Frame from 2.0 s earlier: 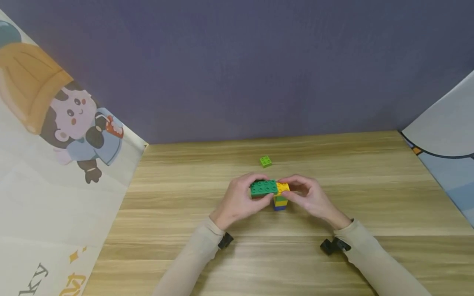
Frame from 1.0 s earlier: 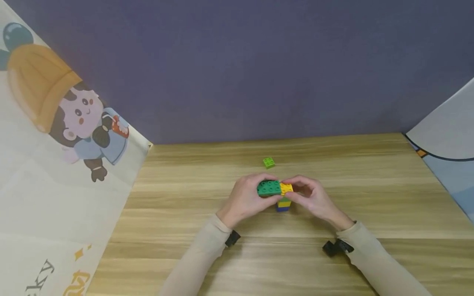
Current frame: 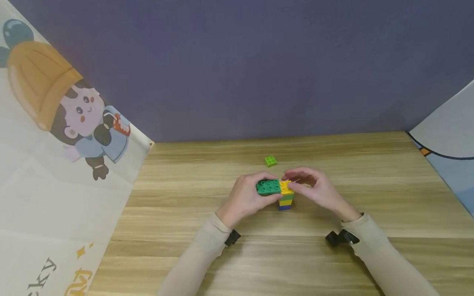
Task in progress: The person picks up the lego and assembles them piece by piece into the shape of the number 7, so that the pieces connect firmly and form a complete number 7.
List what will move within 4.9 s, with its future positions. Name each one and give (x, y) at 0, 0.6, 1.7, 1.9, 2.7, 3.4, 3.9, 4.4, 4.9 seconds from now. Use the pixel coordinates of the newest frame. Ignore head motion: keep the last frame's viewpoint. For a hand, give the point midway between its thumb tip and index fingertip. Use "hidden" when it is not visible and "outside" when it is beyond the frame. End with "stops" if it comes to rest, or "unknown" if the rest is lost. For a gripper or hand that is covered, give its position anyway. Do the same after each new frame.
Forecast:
right hand: (290, 181) (291, 162) (277, 158) (276, 159) (275, 161) (275, 162) stops

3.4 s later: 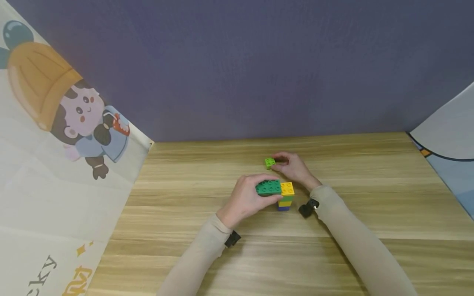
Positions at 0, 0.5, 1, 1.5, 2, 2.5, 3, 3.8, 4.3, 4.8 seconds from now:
small lime green lego brick: (270, 163) (270, 163) (271, 163) (272, 162) (274, 161) (276, 164) (278, 167) (285, 169) (288, 175) (289, 181)
right hand: (274, 162) (274, 162) (276, 163) (277, 162) (279, 161) (281, 163) (284, 167) (291, 172) (295, 177) (295, 182)

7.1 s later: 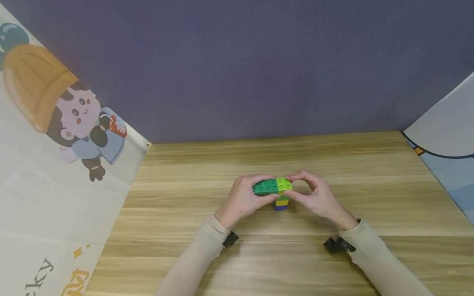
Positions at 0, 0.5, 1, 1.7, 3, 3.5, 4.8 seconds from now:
multicolored 7-shaped lego assembly: (276, 192) (276, 191) (275, 192) (276, 192) (276, 189) (277, 184) (277, 181)
small lime green lego brick: (284, 184) (284, 185) (284, 185) (284, 185) (282, 181) (283, 174) (278, 168)
left hand: (280, 189) (278, 189) (266, 190) (262, 193) (261, 190) (262, 183) (259, 173)

